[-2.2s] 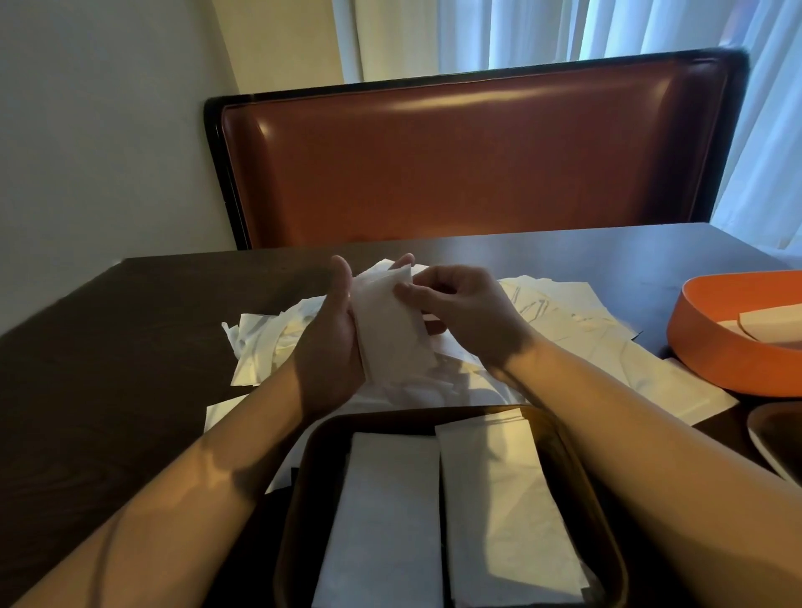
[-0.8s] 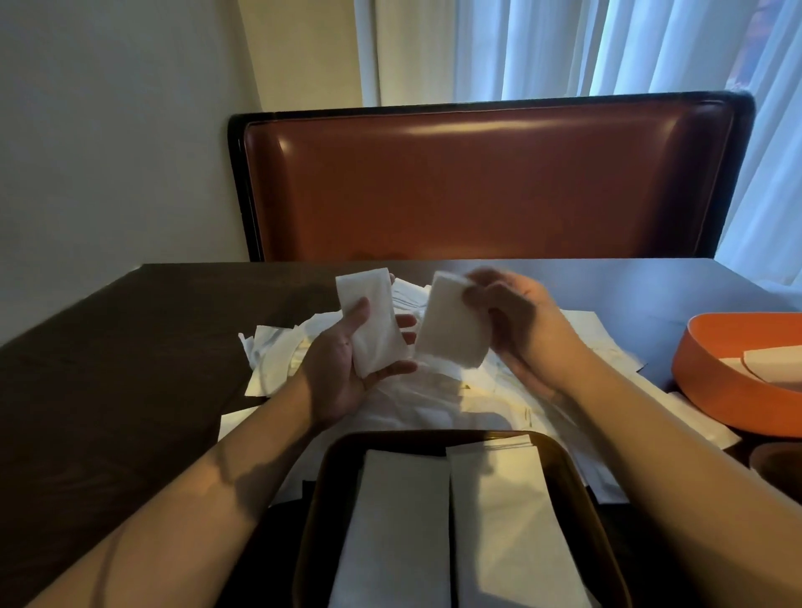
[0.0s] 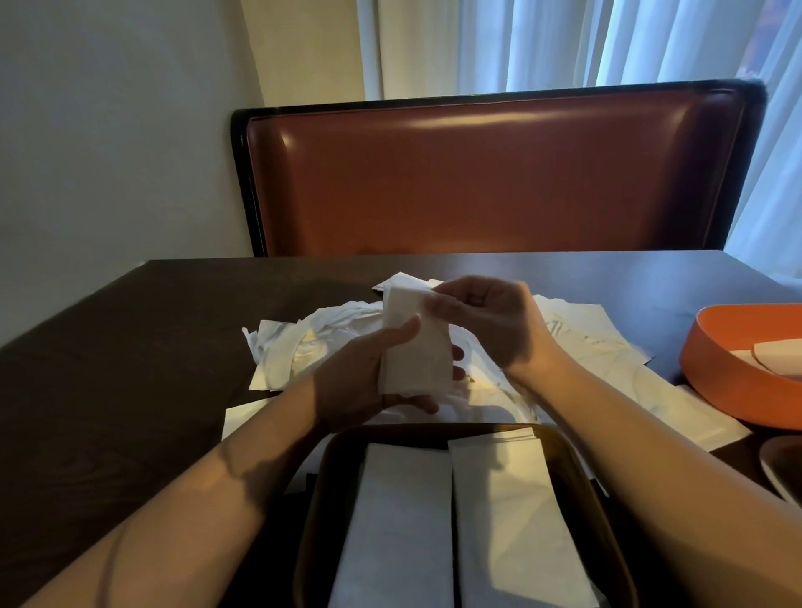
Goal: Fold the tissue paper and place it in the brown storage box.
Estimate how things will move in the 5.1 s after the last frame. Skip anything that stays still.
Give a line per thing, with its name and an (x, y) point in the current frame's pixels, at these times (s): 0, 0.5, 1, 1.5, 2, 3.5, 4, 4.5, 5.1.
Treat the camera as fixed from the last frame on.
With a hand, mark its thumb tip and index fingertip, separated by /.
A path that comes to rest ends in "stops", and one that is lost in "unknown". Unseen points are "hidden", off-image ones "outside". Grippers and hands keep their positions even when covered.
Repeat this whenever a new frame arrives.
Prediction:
stack of folded white tissues: (411, 343) (368, 310) (371, 314) (369, 315) (367, 315) (383, 309) (388, 331) (387, 328) (388, 324)
white tissue: hidden (445, 357) (450, 343) (451, 333) (441, 335) (438, 351) (419, 327) (427, 324) (427, 316)
left hand: (423, 322)/(446, 329) (370, 292)/(397, 283) (370, 293)/(398, 287) (371, 292)/(398, 284) (374, 289)/(397, 289) (412, 336)/(416, 313) (379, 289)/(437, 313) (379, 284)/(447, 308) (367, 280)/(442, 309)
right hand: (432, 300)/(428, 295) (439, 386)/(440, 335) (453, 352)/(458, 333) (472, 327)/(474, 329) (461, 310)/(442, 304) (433, 329)/(436, 320) (433, 306)/(446, 303) (437, 301)/(439, 297) (439, 301)/(441, 296)

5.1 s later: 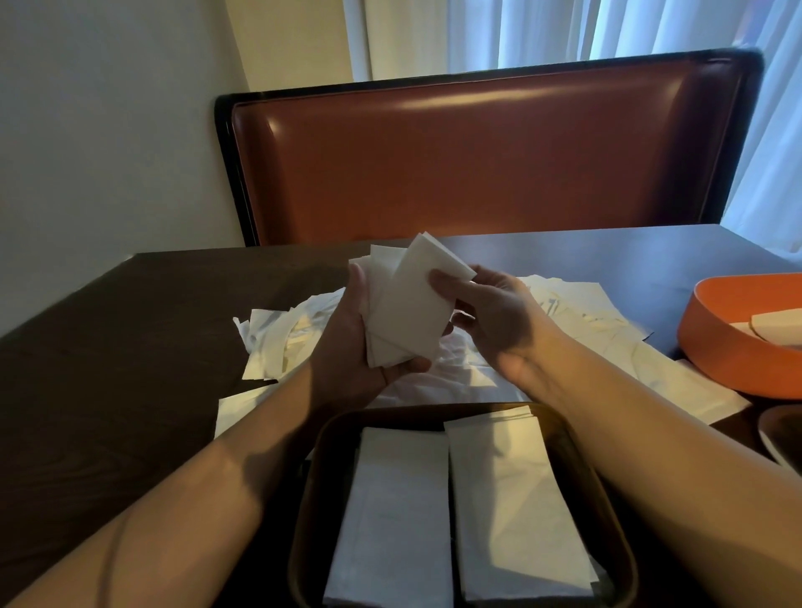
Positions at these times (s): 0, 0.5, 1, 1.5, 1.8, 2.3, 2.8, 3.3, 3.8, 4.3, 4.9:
stack of folded white tissues: (380, 307) (372, 307) (395, 308) (401, 288) (412, 308) (418, 311) (359, 290) (358, 291) (353, 292) (352, 293) (379, 322)
white tissue: hidden hidden hidden hidden hidden hidden (432, 343) (433, 343) (441, 339) (466, 272) (413, 329)
left hand: (357, 263)/(435, 289) (362, 263)/(416, 284) (400, 288)/(426, 291) (386, 285)/(393, 269) (391, 311)/(395, 286) (383, 274)/(443, 314) (371, 295)/(393, 292) (367, 282)/(388, 283) (365, 280)/(385, 283) (358, 270)/(378, 266) (368, 269)/(444, 317)
right hand: (432, 282)/(433, 277) (437, 269)/(429, 274) (418, 274)/(445, 282) (426, 298)/(433, 296) (434, 318)/(438, 317) (437, 276)/(434, 291) (446, 315)/(458, 322) (434, 322)/(442, 332) (441, 317)/(459, 322) (475, 261)/(460, 252) (416, 292)/(418, 283)

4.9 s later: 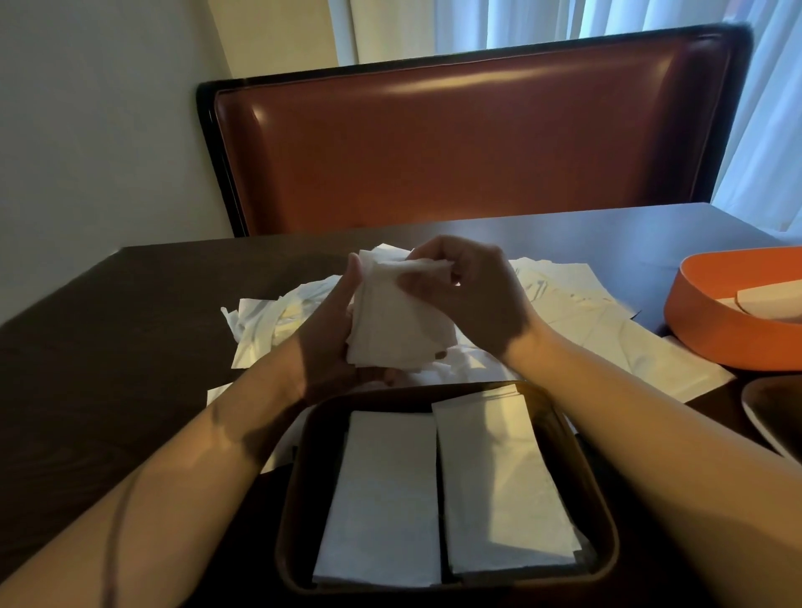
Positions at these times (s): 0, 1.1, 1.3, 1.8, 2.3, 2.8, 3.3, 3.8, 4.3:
stack of folded white tissues: (366, 307) (368, 294) (380, 293) (373, 282) (393, 292) (397, 293) (394, 326) (388, 434) (389, 480)
white tissue: (401, 313) (397, 291) (391, 293) hidden hidden hidden hidden hidden hidden
left hand: (353, 254)/(431, 300) (370, 260)/(417, 277) (369, 261)/(412, 275) (362, 256)/(401, 253) (373, 296)/(375, 265) (364, 281)/(379, 276) (372, 345)/(352, 319) (361, 472)/(309, 454) (387, 492)/(387, 441)
right hand: (403, 276)/(404, 267) (413, 266)/(427, 290) (407, 270)/(422, 291) (409, 257)/(412, 289) (415, 302)/(423, 289) (423, 300)/(417, 290) (438, 297)/(419, 309) (393, 371)/(402, 326) (391, 427)/(376, 434)

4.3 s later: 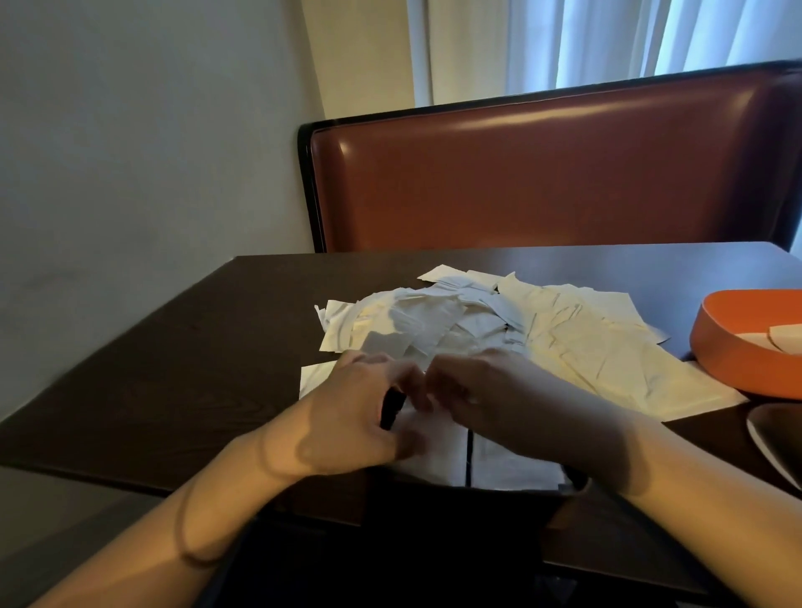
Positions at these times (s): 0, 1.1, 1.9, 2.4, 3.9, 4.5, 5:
stack of folded white tissues: hidden (420, 320) (430, 276) (437, 295) (452, 308) (472, 295) (457, 307)
white tissue: hidden (472, 315) (489, 293) (482, 303) hidden hidden hidden
left hand: (430, 436)/(433, 402) (388, 318)/(391, 314) (422, 257)/(450, 264) (436, 271)/(463, 286) (434, 311)/(439, 299) (456, 306)/(460, 299) (467, 309)/(489, 314)
right hand: (437, 393)/(426, 396) (490, 325)/(483, 319) (498, 289)/(495, 289) (490, 286)/(481, 284) (474, 322)/(479, 325) (499, 281)/(495, 279) (491, 277)/(495, 267)

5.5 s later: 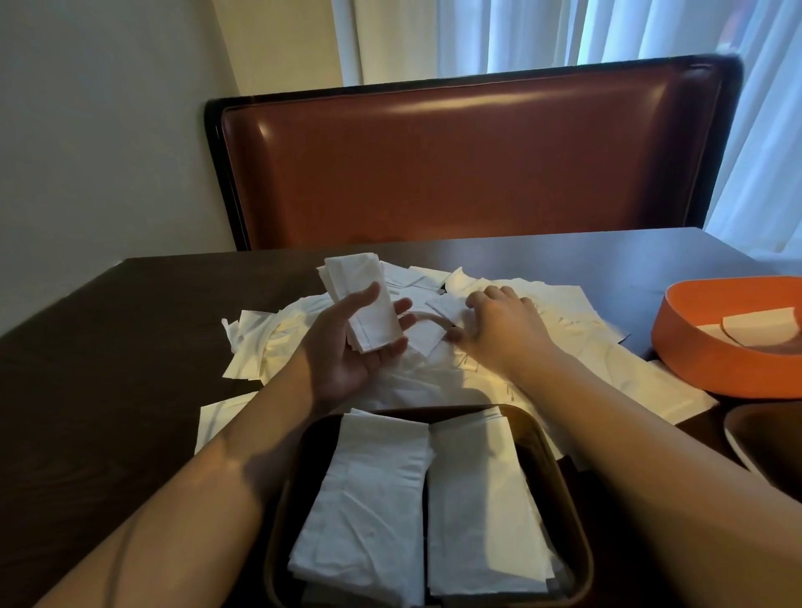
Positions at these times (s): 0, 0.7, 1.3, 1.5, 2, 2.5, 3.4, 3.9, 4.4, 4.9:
stack of folded white tissues: (362, 301) (358, 301) (363, 302) (366, 304) (402, 312) (400, 313) (373, 303) (389, 311) (355, 300) (353, 297)
white tissue: (449, 317) (467, 290) (445, 318) (435, 280) (411, 317) (405, 323) (411, 315) (394, 312) hidden hidden
white tissue: hidden hidden hidden hidden hidden hidden hidden hidden (438, 343) (440, 311)
left hand: (383, 290)/(387, 289) (383, 290)/(386, 289) (383, 287)/(394, 291) (365, 273)/(397, 291) (379, 274)/(441, 308) (424, 312)/(445, 323) (377, 282)/(419, 304) (378, 277)/(422, 297) (359, 272)/(383, 278) (360, 274)/(374, 275)
right hand: (444, 322)/(465, 301) (481, 288)/(477, 289) (450, 298)/(449, 290) (448, 273)/(436, 260) (421, 290)/(419, 297) (425, 274)/(415, 285) (430, 278)/(422, 284) (445, 275)/(444, 259) (457, 347)/(469, 332) (458, 281)/(452, 286)

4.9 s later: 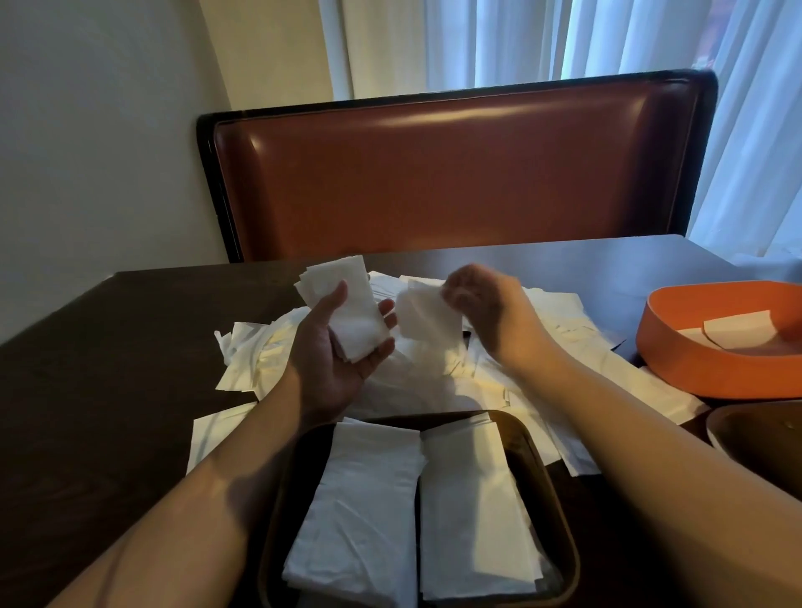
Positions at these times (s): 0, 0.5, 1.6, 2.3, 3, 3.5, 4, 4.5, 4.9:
stack of folded white tissues: (345, 307) (337, 307) (391, 331) (355, 315) (342, 310) (348, 312) (388, 339) (356, 314) (350, 314)
white tissue: (430, 320) (418, 365) (399, 333) hidden hidden hidden hidden hidden hidden
white tissue: hidden hidden hidden (434, 382) (445, 328) (426, 309) (402, 339) hidden hidden
left hand: (351, 285)/(366, 285) (351, 288)/(360, 290) (391, 300)/(430, 332) (371, 297)/(388, 290) (360, 295)/(371, 285) (359, 283)/(376, 296) (374, 291)/(433, 340) (370, 293)/(390, 304) (362, 291)/(374, 299)
right hand: (447, 291)/(441, 296) (417, 325)/(425, 323) (413, 294)/(422, 265) (418, 361)/(433, 354) (443, 304)/(445, 305) (448, 293)/(430, 274) (419, 301)/(418, 294) (415, 364)/(428, 317) (429, 336)/(431, 336)

